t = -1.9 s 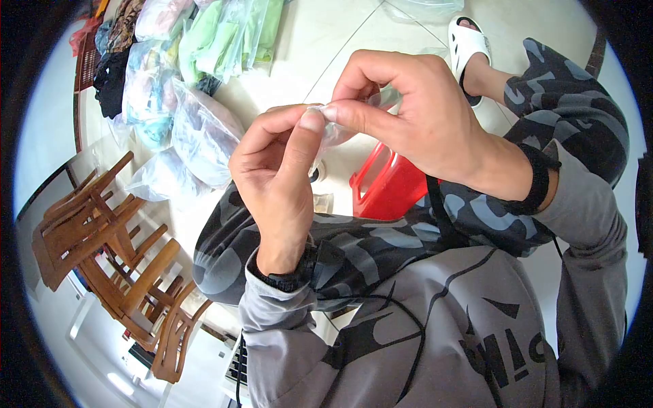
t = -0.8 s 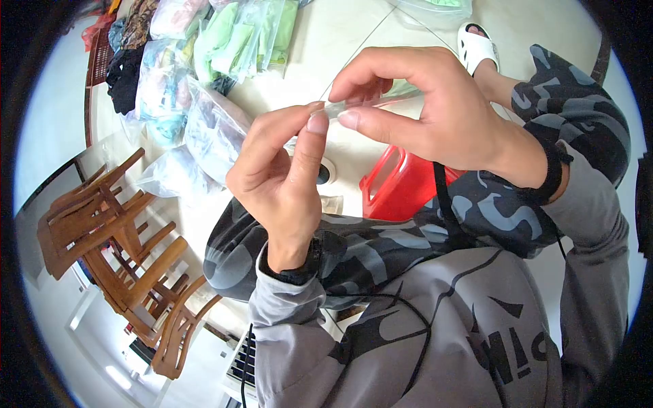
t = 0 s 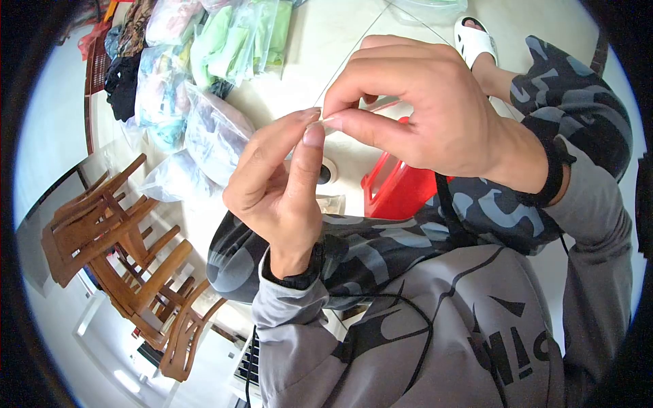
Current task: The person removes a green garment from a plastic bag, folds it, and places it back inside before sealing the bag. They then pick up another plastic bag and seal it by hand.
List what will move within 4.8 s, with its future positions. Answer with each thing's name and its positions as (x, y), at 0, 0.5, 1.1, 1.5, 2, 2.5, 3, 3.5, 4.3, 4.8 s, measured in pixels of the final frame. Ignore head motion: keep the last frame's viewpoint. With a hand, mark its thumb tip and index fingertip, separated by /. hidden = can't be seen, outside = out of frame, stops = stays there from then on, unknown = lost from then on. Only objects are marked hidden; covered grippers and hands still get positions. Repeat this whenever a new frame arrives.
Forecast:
clear zip bag containing a folded green garment: (365, 108) (375, 109) (356, 123) (304, 292) (317, 384) (387, 303) (395, 265) (382, 250) (396, 245) (394, 254)
left hand: (315, 134)/(308, 116) (319, 134)/(310, 121) (334, 144)/(304, 103) (239, 271)/(181, 192) (226, 338)/(214, 329) (230, 304)/(242, 277) (233, 259)/(252, 240) (249, 226)/(270, 223) (291, 226)/(299, 233) (309, 220)/(316, 212)
right hand: (346, 118)/(343, 108) (359, 124)/(356, 111) (356, 128)/(351, 120) (384, 294)/(374, 289) unknown

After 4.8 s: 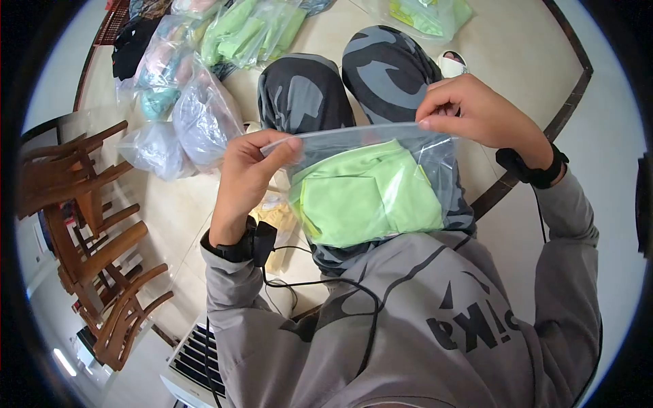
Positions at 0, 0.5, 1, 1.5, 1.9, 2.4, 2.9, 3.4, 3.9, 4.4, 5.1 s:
clear zip bag containing a folded green garment: (367, 187) (365, 191) (363, 200) (356, 204) (351, 211) (349, 215) (348, 214) (350, 211) (356, 209) (362, 208) (368, 207)
left hand: (295, 144)/(301, 144) (298, 151)/(297, 144) (304, 164)/(301, 160) (304, 172)/(301, 167) (304, 183)/(302, 178) (305, 181)/(305, 174) (296, 184)/(297, 175) (279, 184)/(282, 180) (271, 175)/(271, 164) (320, 171)/(318, 166) (335, 170)/(330, 165)
right hand: (428, 126)/(426, 122) (418, 135)/(415, 123) (357, 155)/(355, 147) (344, 155)/(344, 146) (329, 169)/(330, 158) (326, 171)/(329, 162) (331, 169)/(337, 160) (354, 164)/(358, 158) (371, 158)/(372, 153) stops

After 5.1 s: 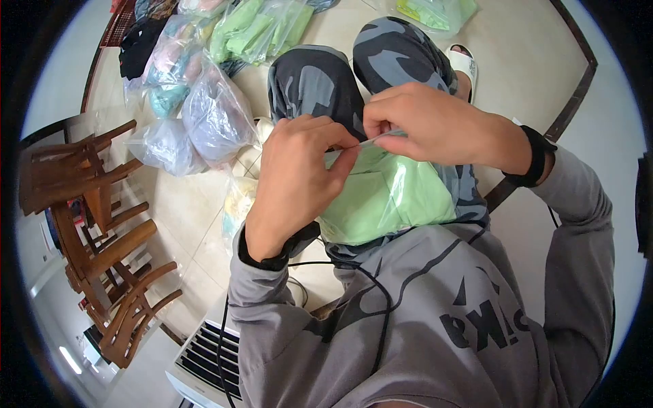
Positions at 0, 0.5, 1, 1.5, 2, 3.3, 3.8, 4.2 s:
clear zip bag containing a folded green garment: (384, 190) (383, 192) (382, 193) (382, 190) (379, 184) (314, 186) (341, 94) (354, 48)
left hand: (350, 152)/(345, 147) (342, 157)/(337, 149) (342, 159)/(338, 152) (340, 158)/(337, 154) (326, 159)/(321, 154) (282, 191)/(274, 188) (312, 105)/(306, 100) (322, 66)/(318, 66)
right hand: (385, 142)/(383, 133) (392, 141)/(389, 132) (390, 140)/(392, 133) (408, 138)/(411, 130) (436, 131)/(440, 126) (355, 114)/(359, 99) (383, 50)/(385, 38) (399, 42)/(399, 39)

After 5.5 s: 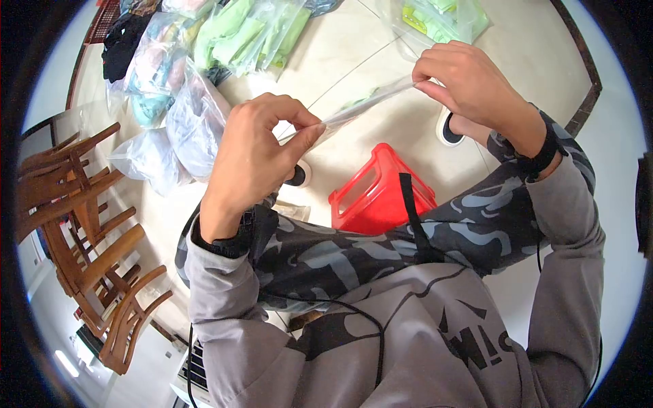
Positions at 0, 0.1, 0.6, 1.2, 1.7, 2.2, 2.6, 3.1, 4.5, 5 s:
clear zip bag containing a folded green garment: (359, 105) (359, 104) (370, 99) (373, 84) (353, 101) (352, 96) (356, 90) (359, 97) (373, 93) (365, 92)
left hand: (317, 131)/(307, 127) (319, 131)/(309, 127) (313, 138)/(311, 132) (362, 98)/(356, 83) (330, 48)/(341, 55) (325, 51)/(334, 53) (321, 51)/(325, 46) (326, 60)/(334, 60) (350, 68)/(350, 71) (344, 69)/(345, 73)
right hand: (421, 85)/(427, 78) (423, 83)/(429, 76) (435, 62)/(437, 53) (399, 75)/(401, 63) (353, 58)/(356, 57) (344, 56)/(342, 63) (349, 44)/(344, 59) (352, 54)/(347, 63) (373, 68)/(371, 68) (365, 73)/(367, 68)

